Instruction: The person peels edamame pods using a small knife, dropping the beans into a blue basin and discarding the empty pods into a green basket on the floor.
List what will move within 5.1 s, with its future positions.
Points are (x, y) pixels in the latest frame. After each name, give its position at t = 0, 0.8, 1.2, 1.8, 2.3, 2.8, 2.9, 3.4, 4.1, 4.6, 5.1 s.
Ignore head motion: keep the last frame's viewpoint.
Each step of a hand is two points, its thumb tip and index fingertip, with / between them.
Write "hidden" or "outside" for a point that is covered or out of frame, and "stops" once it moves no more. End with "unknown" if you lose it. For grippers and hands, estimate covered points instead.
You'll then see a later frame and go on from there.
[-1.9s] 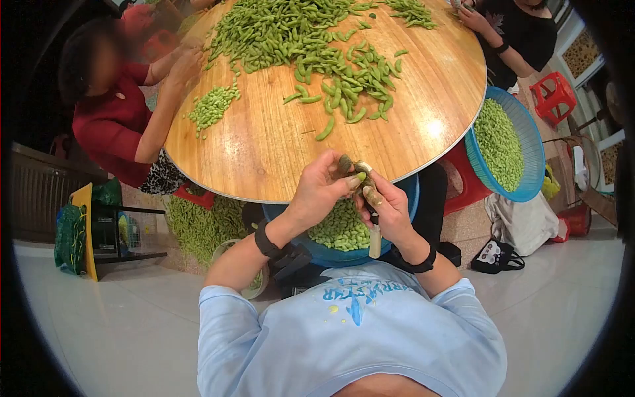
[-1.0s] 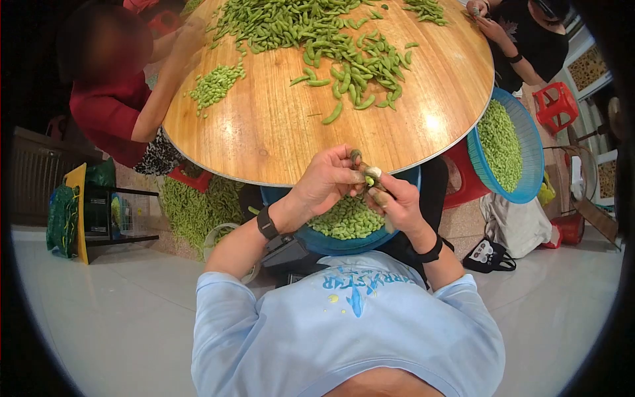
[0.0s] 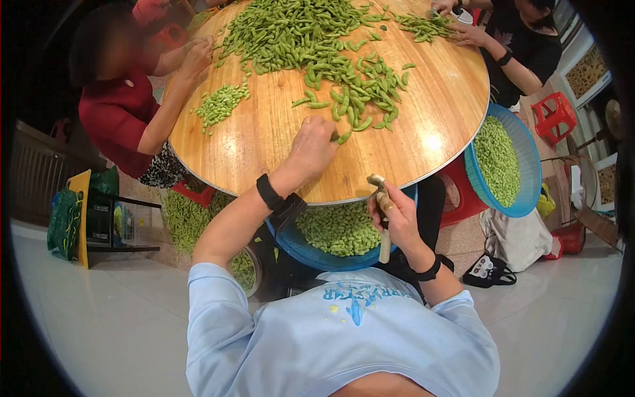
small knife with cream handle: (384, 228) (376, 228) (380, 241) (375, 237) (376, 194) (378, 226) (377, 229) (374, 229) (372, 230) (377, 224) (372, 229)
green edamame pod: (342, 138) (362, 176) (365, 191) (360, 178) (359, 183) (356, 200) (354, 204) (357, 231) hidden hidden hidden
green edamame pod: (319, 105) (319, 105) (319, 105) (319, 105) (319, 105) (319, 105) (319, 105) (319, 105) (319, 105) (344, 136) (358, 176)
left hand: (333, 141)/(330, 133) (352, 183)/(348, 173) (350, 191)/(346, 179) (347, 179)/(348, 181) (352, 189)/(353, 189) (346, 210)/(350, 206) (342, 215)/(347, 204) (344, 235)/(354, 223) (296, 155)/(297, 150) (339, 144)/(337, 138) (352, 183)/(355, 178)
right hand: (380, 198)/(369, 183) (371, 188)/(357, 170) (377, 197)/(359, 189) (370, 190)/(355, 175) (366, 188)/(369, 170) (368, 197)/(365, 191) (367, 201)/(365, 196) (369, 232)/(370, 224) (354, 225)/(351, 216) (376, 186)/(364, 172) (368, 190)/(355, 170)

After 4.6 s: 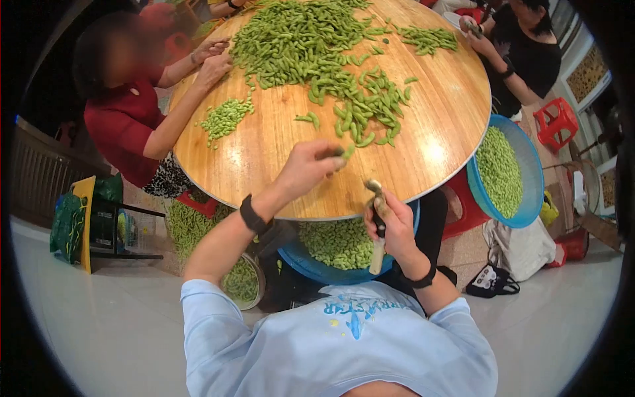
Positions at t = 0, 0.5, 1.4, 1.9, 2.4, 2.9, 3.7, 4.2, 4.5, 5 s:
small knife with cream handle: (379, 239) (373, 245) (373, 244) (381, 252) (371, 255) (366, 240) (370, 218) (367, 234) (377, 241) (370, 237)
green edamame pod: (347, 153) (361, 192) (361, 195) (365, 200) (362, 194) (358, 196) (356, 207) hidden hidden hidden
slim green edamame pod: (303, 118) (303, 118) (303, 118) (303, 118) (303, 118) (303, 118) (303, 118) (303, 118) (304, 118) (338, 171)
left hand: (342, 161)/(340, 155) (354, 200)/(357, 195) (352, 201)/(354, 198) (352, 203)/(355, 203) (352, 205)/(353, 197) (345, 200)/(349, 199) (349, 219)/(349, 203) (270, 245)/(267, 240) (298, 129)/(301, 122) (332, 169)/(333, 173)
right hand: (378, 202)/(366, 188) (370, 207)/(358, 187) (369, 212)/(356, 190) (375, 209)/(357, 200) (369, 205)/(354, 190) (361, 205)/(358, 188) (363, 216)/(363, 200) (357, 236)/(353, 227) (363, 221)/(355, 212) (365, 198)/(354, 179)

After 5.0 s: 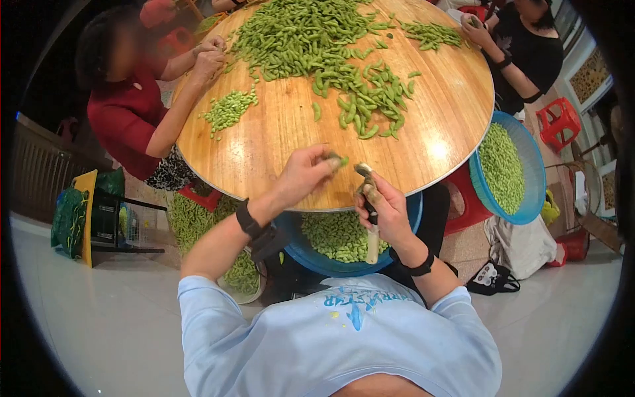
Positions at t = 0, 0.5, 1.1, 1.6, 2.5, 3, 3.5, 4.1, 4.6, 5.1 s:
small knife with cream handle: (373, 228) (370, 232) (379, 244) (366, 250) (367, 228) (373, 233) (372, 237) (374, 229) (371, 212) (375, 227)
slim green edamame pod: (341, 162) (352, 182) (352, 191) (345, 189) (347, 194) (350, 201) (353, 205) (355, 209) (347, 206) hidden
left hand: (336, 159)/(336, 163) (346, 181)/(348, 182) (349, 196)/(350, 187) (344, 195)/(342, 188) (341, 196)/(342, 193) (347, 208)/(342, 205) (349, 211)/(344, 204) (347, 207)/(346, 206) (344, 209)/(345, 197) (277, 232)/(268, 228)
right hand: (369, 189)/(358, 170) (363, 194)/(352, 175) (371, 198)/(357, 186) (363, 198)/(348, 186) (361, 191)/(358, 190) (357, 204)/(355, 204) (362, 208)/(357, 202) (364, 213)/(361, 211) (358, 214)/(357, 201) (359, 234)/(370, 232)

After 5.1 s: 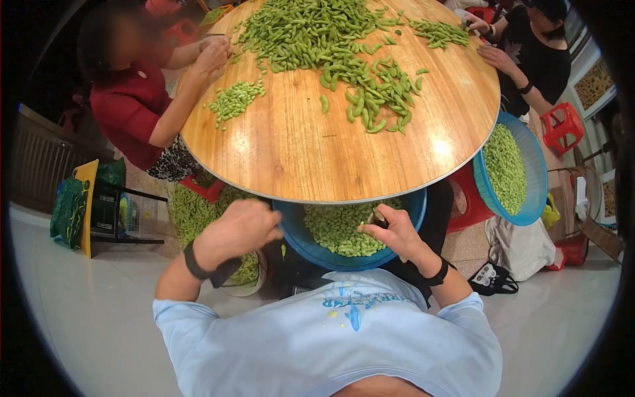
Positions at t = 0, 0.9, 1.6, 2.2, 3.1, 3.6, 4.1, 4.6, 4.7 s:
small knife with cream handle: (381, 221) (379, 230) (375, 229) (375, 242) (378, 220) (385, 233) (383, 227) (380, 226) (377, 227)
short green edamame pod: (324, 103) (368, 172) (362, 180) (362, 180) (325, 166) hidden hidden hidden hidden
left hand: (282, 223)/(273, 218) (359, 178)/(362, 175) (353, 183)/(356, 180) (347, 191)/(351, 183) (315, 180)/(321, 164) (375, 205)/(381, 162) (354, 168)/(334, 120) (305, 139)/(267, 114) (279, 151)/(242, 131)
right hand: (364, 228)/(376, 226) (378, 185)/(366, 165) (370, 193)/(359, 173) (373, 189)/(360, 181) (366, 222)/(368, 213) (375, 235)/(377, 228) (371, 232)/(370, 225) (367, 229)/(367, 226) (364, 230)/(364, 227)

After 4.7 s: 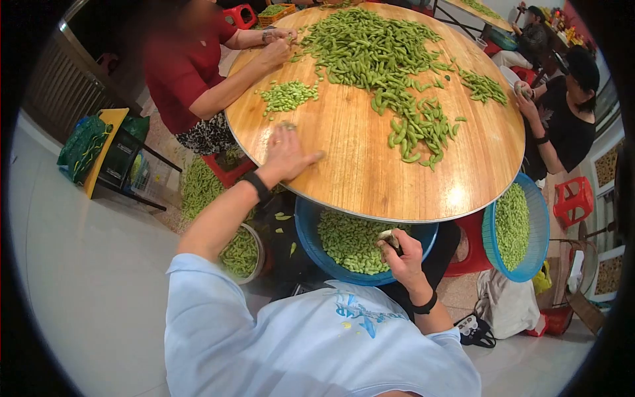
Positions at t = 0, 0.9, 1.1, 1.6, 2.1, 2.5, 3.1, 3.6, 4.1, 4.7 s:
small knife with cream handle: (394, 244) (403, 255) (408, 248) (393, 238) (395, 241) (395, 241) (397, 254) (395, 247) (399, 252) (401, 261)
green edamame pod: hidden hidden (396, 142) (396, 189) (398, 192) (397, 197) (395, 204) (393, 204) (387, 211) (343, 211)
left hand: (319, 155)/(289, 126) (398, 141)/(396, 135) (388, 145)/(389, 136) (389, 192)/(393, 187) (390, 194)/(395, 188) (388, 197)/(392, 191) (382, 209)/(385, 198) (389, 200)/(392, 200) (384, 215)/(394, 209) (342, 218)/(340, 212)
right hand: (382, 245)/(382, 242) (407, 227)/(397, 219) (417, 217)/(408, 204) (402, 205)/(397, 184) (403, 208)/(397, 187) (399, 210)/(396, 190) (404, 211)/(394, 208) (400, 215)/(393, 200) (393, 229)/(388, 208) (399, 230)/(390, 214)

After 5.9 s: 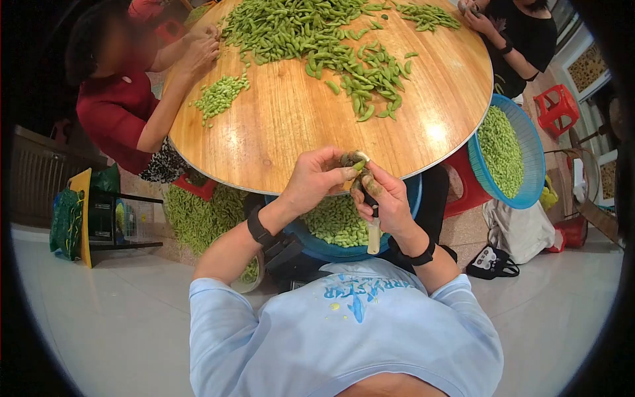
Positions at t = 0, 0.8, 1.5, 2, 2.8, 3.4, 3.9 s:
small knife with cream handle: (375, 219) (378, 234) (380, 228) (374, 224) (374, 234) (379, 239) (372, 247)
curved green edamame pod: (358, 166) (359, 179) (354, 182) (357, 189) (357, 204) hidden hidden
left hand: (352, 171)/(353, 165) (346, 185)/(349, 173) (346, 173)/(353, 177) (349, 190)/(351, 182) (346, 206)/(352, 199) (247, 231)/(249, 225) (396, 93)/(394, 79)
right hand: (370, 180)/(357, 156) (370, 184)/(355, 175) (372, 192)/(356, 179) (362, 190)/(357, 191) (361, 190)/(357, 196) (360, 210)/(352, 209) (356, 215)/(344, 217)

